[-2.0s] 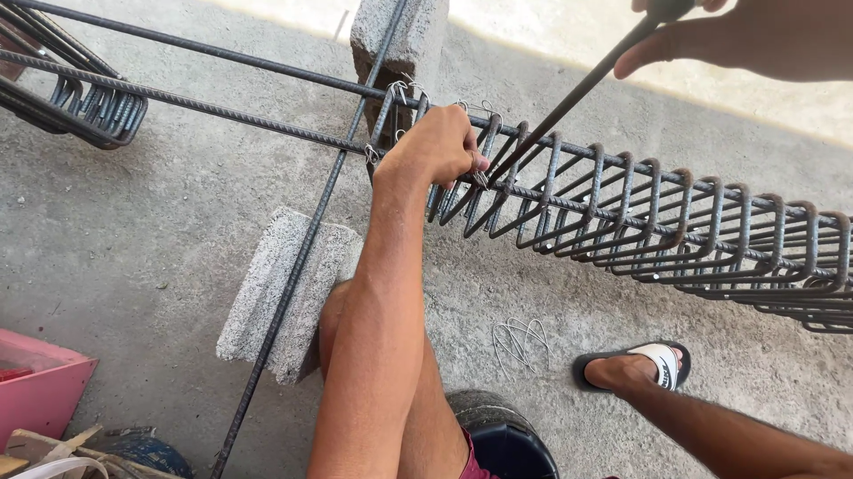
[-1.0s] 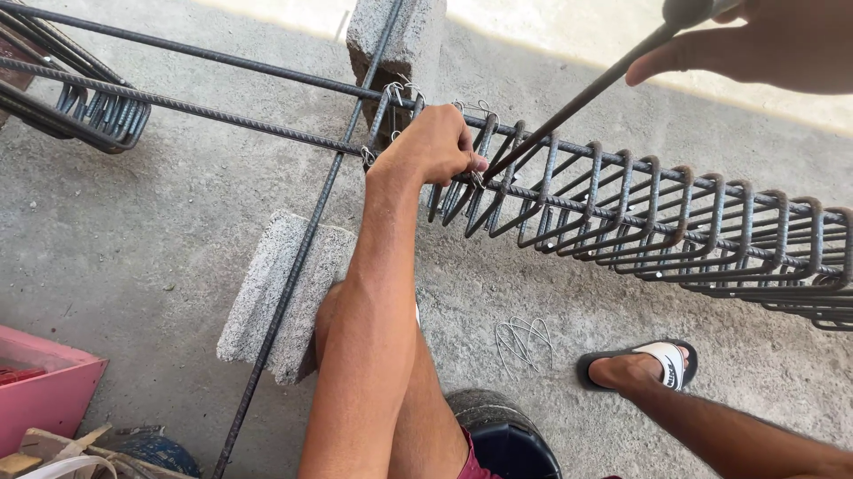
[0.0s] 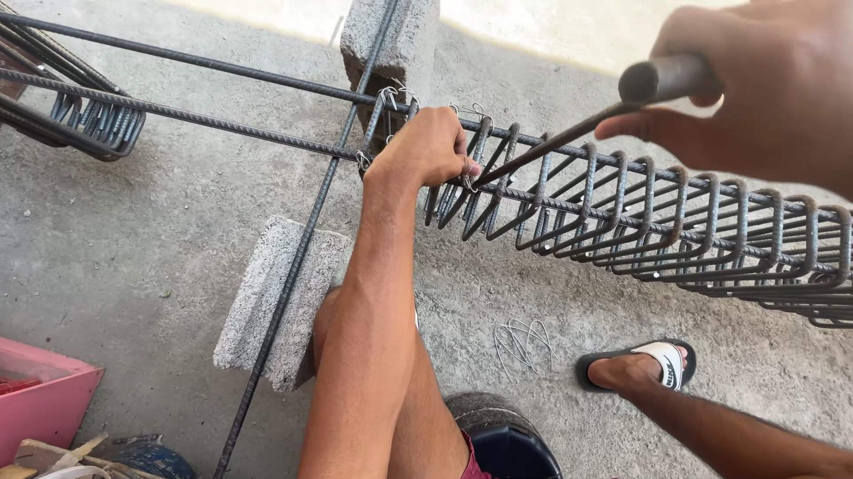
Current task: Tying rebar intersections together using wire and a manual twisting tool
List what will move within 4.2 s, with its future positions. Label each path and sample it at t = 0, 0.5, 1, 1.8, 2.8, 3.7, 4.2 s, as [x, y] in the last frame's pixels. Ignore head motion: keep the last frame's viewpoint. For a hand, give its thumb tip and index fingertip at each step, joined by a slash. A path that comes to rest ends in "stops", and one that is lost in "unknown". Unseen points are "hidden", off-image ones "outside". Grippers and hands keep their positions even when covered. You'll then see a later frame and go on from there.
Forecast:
T-handled metal hook tool: [580, 130] [563, 194] [555, 270] [478, 286] [473, 275] [610, 217] [616, 160]
right hand: [612, 124]/[665, 89] [628, 207]/[641, 160] [592, 363]/[600, 279] [464, 385]/[502, 351] [460, 364]/[479, 334] [664, 246]/[652, 223] [668, 128]/[678, 143]

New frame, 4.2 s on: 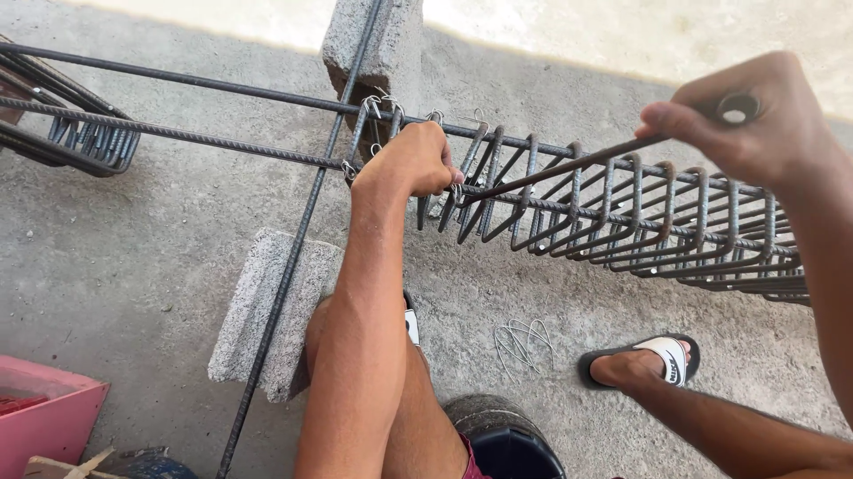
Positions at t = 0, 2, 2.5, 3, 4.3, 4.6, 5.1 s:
T-handled metal hook tool: [600, 156] hidden [662, 284] [613, 315] [502, 180] [511, 175] [521, 171]
left hand: [457, 181]/[446, 185] [453, 154]/[446, 155] [453, 159]/[441, 155] [450, 149]/[437, 161] [447, 146]/[436, 144] [449, 153]/[441, 150] [438, 158]/[434, 154]

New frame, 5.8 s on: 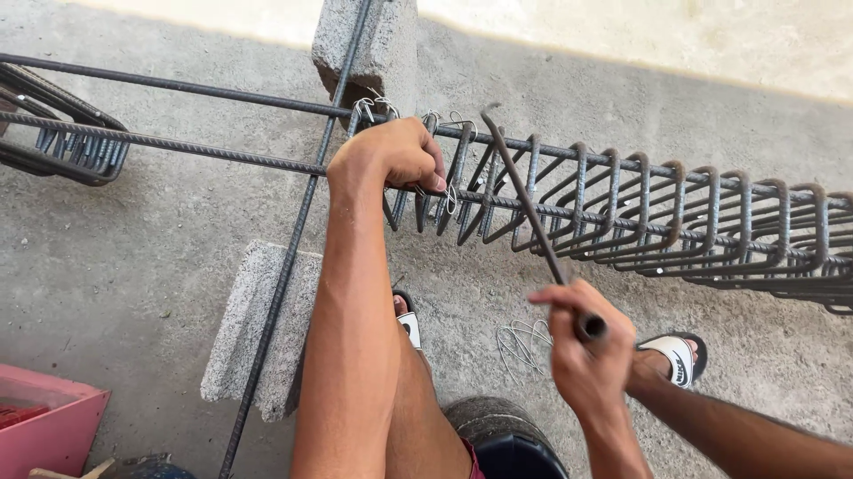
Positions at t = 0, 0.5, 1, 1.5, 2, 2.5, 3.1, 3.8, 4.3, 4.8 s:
T-handled metal hook tool: [533, 220] [536, 326] [546, 350] [562, 443] outside outside outside [635, 343] [581, 333] [587, 333]
left hand: [433, 190]/[441, 183] [432, 192]/[440, 183] [435, 186]/[436, 176] [438, 182]/[436, 170] [436, 153]/[433, 162] [455, 191]/[433, 178] [451, 191]/[433, 173] [437, 129]/[440, 126] [482, 122]/[456, 101] [525, 130]/[509, 130]
right hand: [557, 304]/[535, 304] [592, 384]/[599, 343] [598, 393]/[591, 364] [584, 403]/[580, 378] [579, 401]/[573, 376] [566, 402]/[562, 380] [561, 395]/[556, 375] [561, 365]/[580, 349] [527, 366]/[572, 355] [521, 337]/[529, 349]

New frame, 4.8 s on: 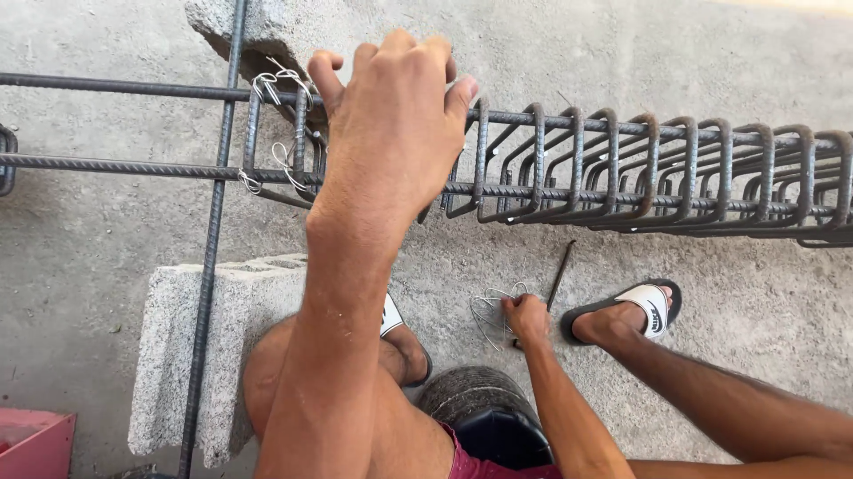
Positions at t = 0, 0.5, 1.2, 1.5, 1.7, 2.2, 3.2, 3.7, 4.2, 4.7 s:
U-shaped piece of tie wire: [509, 303] [519, 313] [685, 340] [644, 296] [630, 278] [627, 300] [604, 242] [617, 238] [628, 214] [622, 201]
left hand: [467, 86]/[448, 88] [480, 56]/[468, 69] [704, 295]/[651, 295] [653, 253]/[655, 301] [616, 231]/[637, 289] [608, 229]/[640, 313] [580, 223]/[589, 281] [591, 220]/[590, 278] [612, 197]/[601, 262] [602, 205]/[627, 230]
right hand: [505, 301]/[514, 311] [518, 315]/[522, 317] [677, 346]/[683, 339] [651, 300]/[647, 282] [623, 314]/[616, 224] [633, 331]/[612, 258] [612, 217]/[587, 246] [630, 201]/[602, 224] [655, 169]/[626, 195] [666, 151]/[628, 175]

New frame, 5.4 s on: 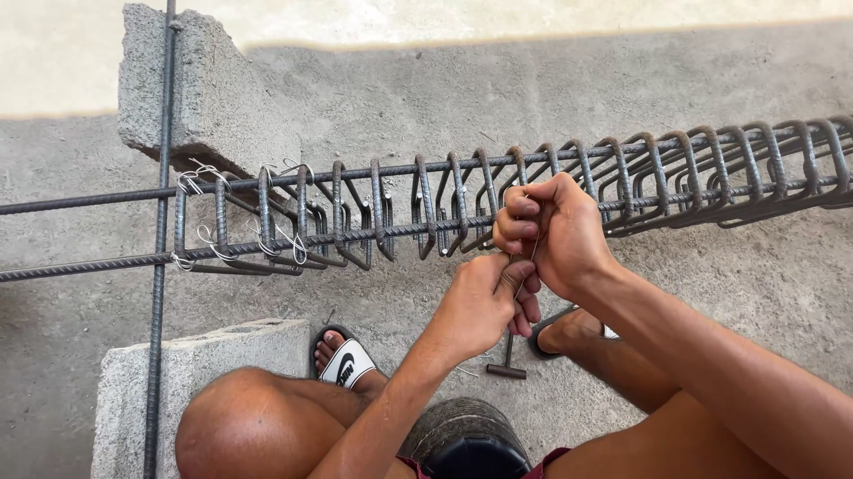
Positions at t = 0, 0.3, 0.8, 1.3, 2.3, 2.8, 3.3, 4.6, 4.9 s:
T-handled metal hook tool: [512, 326] [512, 326] [512, 326] [512, 326] [512, 326] [512, 326] [514, 334] [603, 376] [756, 201]
U-shaped piece of tie wire: [524, 246] [525, 249] [511, 249] [528, 260] [522, 259] [513, 261] [451, 265] [407, 199] [483, 209]
left hand: [526, 265]/[536, 295] [525, 286]/[533, 299] [518, 275]/[527, 294] [530, 283]/[535, 303] [528, 291]/[536, 304] [518, 272]/[537, 292] [449, 236]/[489, 279] [379, 167]/[436, 190] [477, 194]/[500, 236]
right hand: [534, 183]/[538, 208] [535, 188]/[538, 209] [538, 184]/[545, 205] [548, 175]/[570, 216] [546, 188]/[530, 220] [531, 212]/[513, 249] [502, 320]/[508, 338] [644, 417]/[603, 407] [718, 369]/[732, 238]

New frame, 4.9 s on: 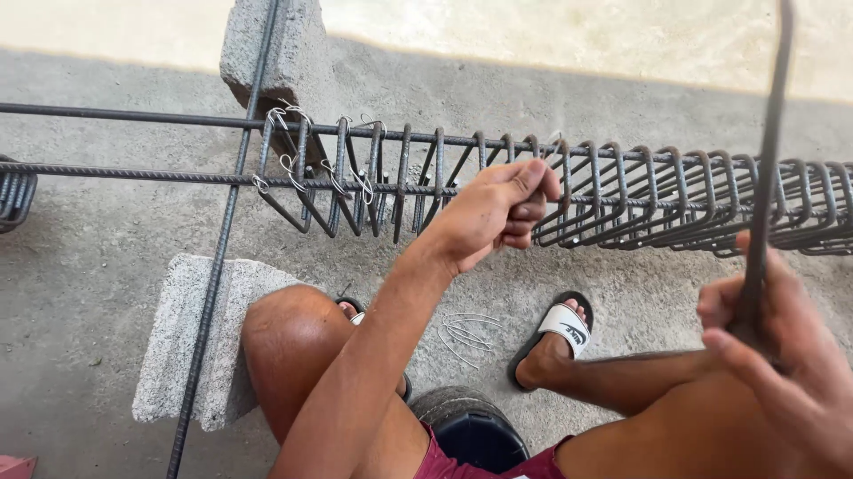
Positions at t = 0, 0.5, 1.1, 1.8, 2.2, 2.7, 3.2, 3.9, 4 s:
T-handled metal hook tool: [765, 193] [545, 86] [508, 97] [533, 102] [523, 113] [521, 114] [586, 160] [590, 157] [584, 152]
U-shaped piece of tie wire: [538, 173] [540, 193] [545, 204] [557, 209] [549, 213] [541, 203] [469, 179] [497, 188] [496, 189]
left hand: [536, 160]/[549, 198] [546, 190]/[543, 220] [544, 197]/[539, 239] [559, 206]/[560, 249] [549, 210]/[556, 254] [535, 197]/[545, 233] [475, 160]/[494, 154] [496, 168]/[508, 164] [495, 167]/[505, 163]
right hand: [712, 341]/[738, 231] [555, 166]/[558, 190] [555, 183]/[552, 213] [575, 172]/[562, 220] [562, 178]/[549, 227] [557, 172]/[546, 208] [573, 226]/[603, 178] [534, 222]/[512, 225] [517, 229]/[496, 241]

